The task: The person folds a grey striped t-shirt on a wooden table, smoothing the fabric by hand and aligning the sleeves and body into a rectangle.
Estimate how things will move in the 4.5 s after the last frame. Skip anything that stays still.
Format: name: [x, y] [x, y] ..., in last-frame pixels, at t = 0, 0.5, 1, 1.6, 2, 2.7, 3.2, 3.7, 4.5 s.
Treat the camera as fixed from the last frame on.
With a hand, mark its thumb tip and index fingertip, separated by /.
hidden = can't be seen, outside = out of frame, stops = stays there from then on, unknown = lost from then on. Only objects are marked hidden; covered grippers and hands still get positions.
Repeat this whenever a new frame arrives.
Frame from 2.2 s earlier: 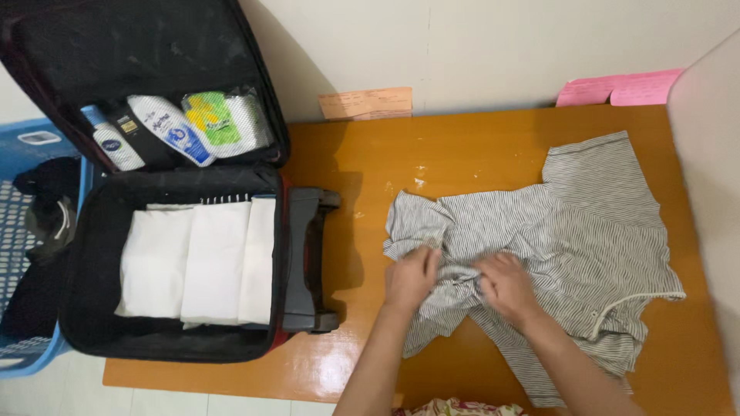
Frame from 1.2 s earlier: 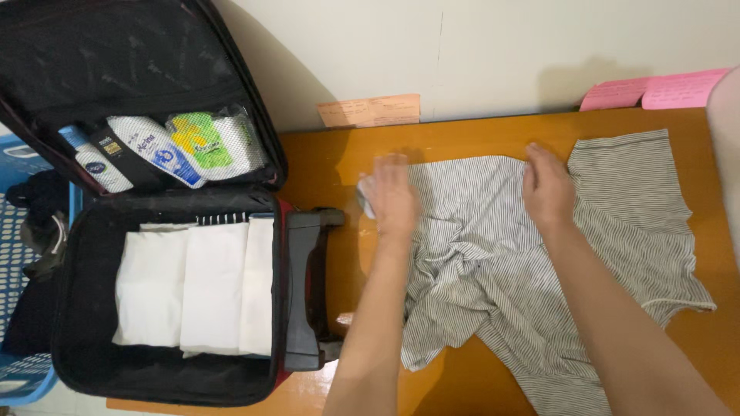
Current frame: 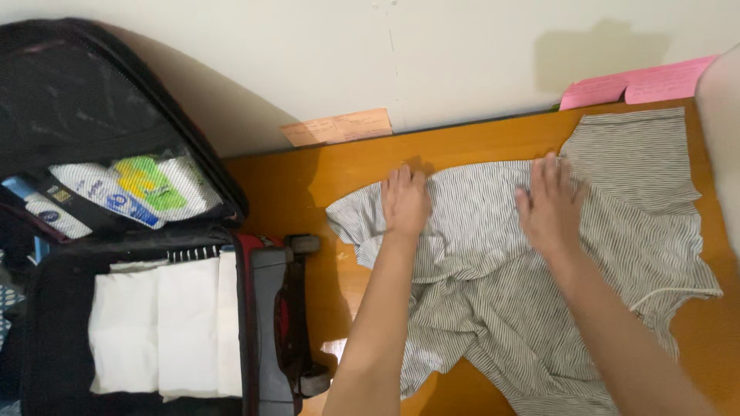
grey striped t-shirt: [526, 254] [534, 253] [521, 252] [513, 254] [513, 264] [513, 282] [520, 280] [501, 272] [474, 269]
left hand: [419, 186]/[418, 178] [392, 221]/[390, 201] [345, 208]/[336, 200] [329, 189]/[320, 183] [374, 246]/[372, 233] [396, 341]/[388, 331] [405, 368]/[402, 361] [378, 351]/[362, 351] [382, 335]/[383, 321]
right hand: [519, 192]/[542, 162] [476, 211]/[493, 181] [387, 247]/[392, 207] [391, 239]/[385, 221] [423, 258]/[430, 236] [453, 299]/[454, 287] [439, 253]/[436, 230] [376, 239]/[368, 222] [337, 218]/[332, 209]

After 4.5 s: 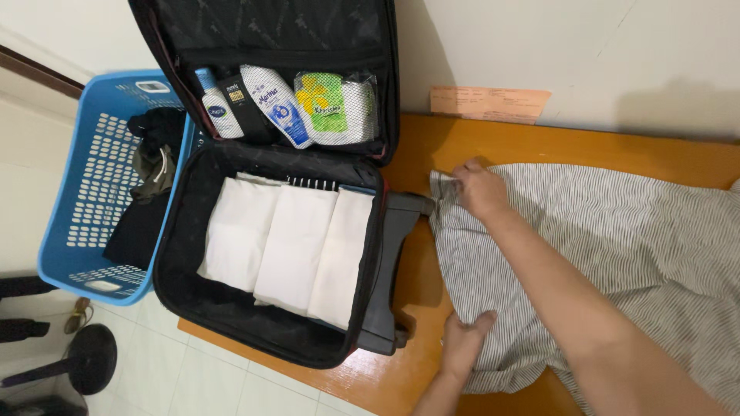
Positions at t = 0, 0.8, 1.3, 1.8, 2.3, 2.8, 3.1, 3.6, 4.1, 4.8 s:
grey striped t-shirt: [619, 277] [631, 273] [632, 272] [636, 273] [645, 285] [647, 286] [638, 286] [645, 292] [663, 295] [709, 287]
left hand: [494, 313]/[488, 301] [446, 304]/[440, 300] [445, 295]/[437, 286] [453, 249]/[448, 220] [488, 242]/[473, 215] [601, 298]/[604, 264] [664, 297]/[667, 265] [701, 271]/[690, 240] outside outside
right hand: [459, 186]/[456, 176] [474, 157]/[476, 138] [469, 190]/[462, 170] [474, 212]/[461, 187] [534, 284]/[545, 253] [703, 341]/[738, 315] outside outside outside outside

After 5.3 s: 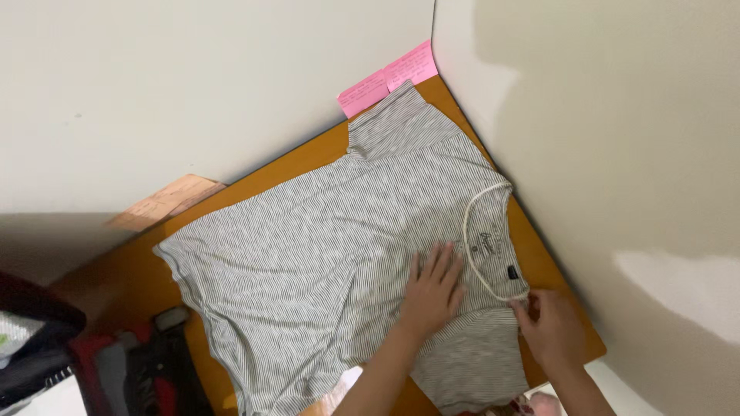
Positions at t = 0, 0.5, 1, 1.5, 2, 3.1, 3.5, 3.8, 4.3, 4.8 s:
grey striped t-shirt: [353, 263] [352, 267] [355, 279] [361, 287] [359, 290] [332, 316] [329, 331] [335, 328] [324, 335] [315, 337]
left hand: [466, 287]/[460, 256] [472, 358]/[468, 339] [467, 359]/[464, 351] [362, 401]/[357, 390] [373, 404]/[352, 381] outside outside outside outside outside
right hand: [513, 304]/[532, 302] [530, 290]/[536, 290] [518, 309]/[529, 289] [423, 401]/[415, 372] [414, 396]/[404, 383] [373, 375]/[382, 367] [309, 398]/[304, 372] outside outside outside

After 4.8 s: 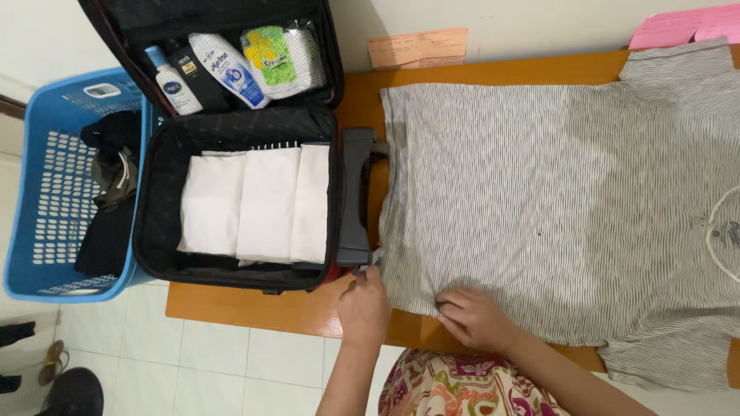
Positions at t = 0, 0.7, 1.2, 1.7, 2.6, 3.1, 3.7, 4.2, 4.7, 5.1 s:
grey striped t-shirt: [567, 210] [583, 214] [573, 215] [581, 213] [581, 210] [580, 212] [583, 209] [578, 213] [586, 215] [589, 210]
left hand: [379, 282]/[374, 276] [412, 243]/[408, 221] [412, 192]/[409, 176] [398, 178]/[386, 174] [406, 173]/[376, 174] [396, 176]/[379, 175] [463, 169]/[435, 151] [535, 279]/[537, 252] [562, 251]/[552, 248] [738, 152]/outside
right hand: [441, 318]/[446, 315] [539, 267]/[538, 261] [556, 245]/[554, 230] [462, 204]/[456, 188] [460, 211]/[451, 184] [467, 215]/[458, 187] [585, 190]/[598, 157] [691, 248]/[713, 218] [714, 243]/[719, 223] [721, 207]/outside

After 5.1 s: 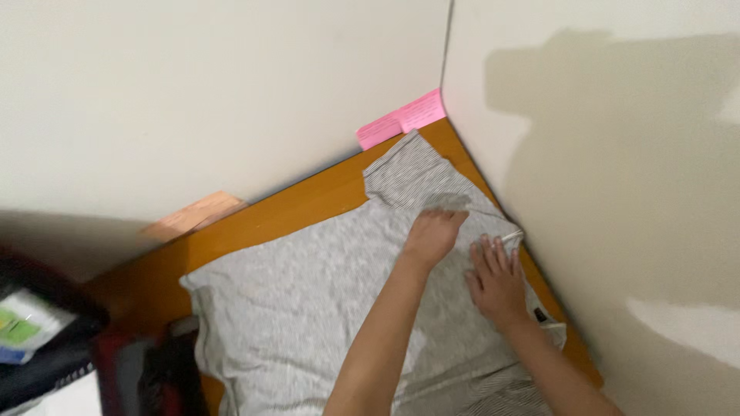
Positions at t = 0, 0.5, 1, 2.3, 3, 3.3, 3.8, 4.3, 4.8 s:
grey striped t-shirt: [376, 324] [374, 317] [381, 314] [392, 320] [389, 322] [393, 332] [396, 330] [402, 312] [403, 293]
left hand: [451, 225]/[463, 215] [492, 192]/[498, 187] [457, 212]/[464, 200] [390, 201]/[377, 184] [393, 247]/[402, 241] [392, 241]/[389, 220] [305, 255]/[305, 229] [280, 246]/[274, 243] [234, 246]/[233, 239]
right hand: [468, 271]/[475, 244] [472, 270]/[483, 241] [471, 247]/[484, 220] [462, 167]/[452, 151] [483, 217]/[475, 213] [448, 183]/[458, 174] [431, 192]/[425, 181] [431, 175]/[434, 172] [417, 156]/[421, 153]

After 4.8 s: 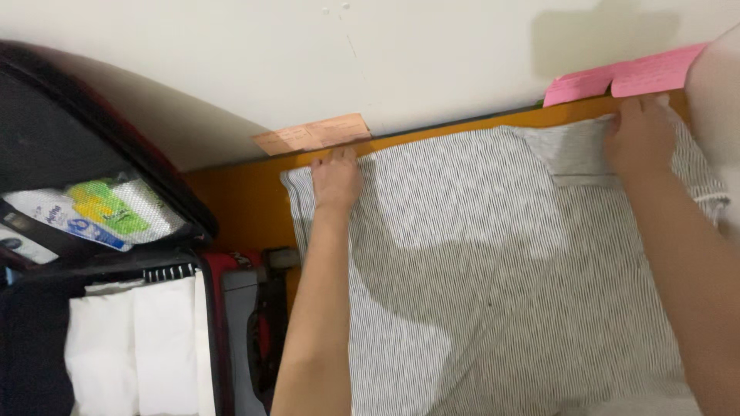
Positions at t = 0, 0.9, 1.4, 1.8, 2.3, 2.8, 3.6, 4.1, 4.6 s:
grey striped t-shirt: [503, 272] [500, 276] [494, 274] [492, 275] [492, 275] [492, 275] [486, 277] stops
left hand: [350, 165]/[349, 157] [299, 186]/[293, 163] [331, 219]/[322, 198] [341, 257]/[320, 237] [391, 311]/[372, 283] [538, 400]/[543, 364] outside outside outside
right hand: [615, 122]/[620, 120] [381, 181]/[387, 150] [381, 225]/[387, 190] [399, 286]/[404, 248] [471, 382]/[470, 342] [606, 403]/[625, 370] outside/[711, 415] [721, 344]/[719, 335] [671, 385]/[670, 385]

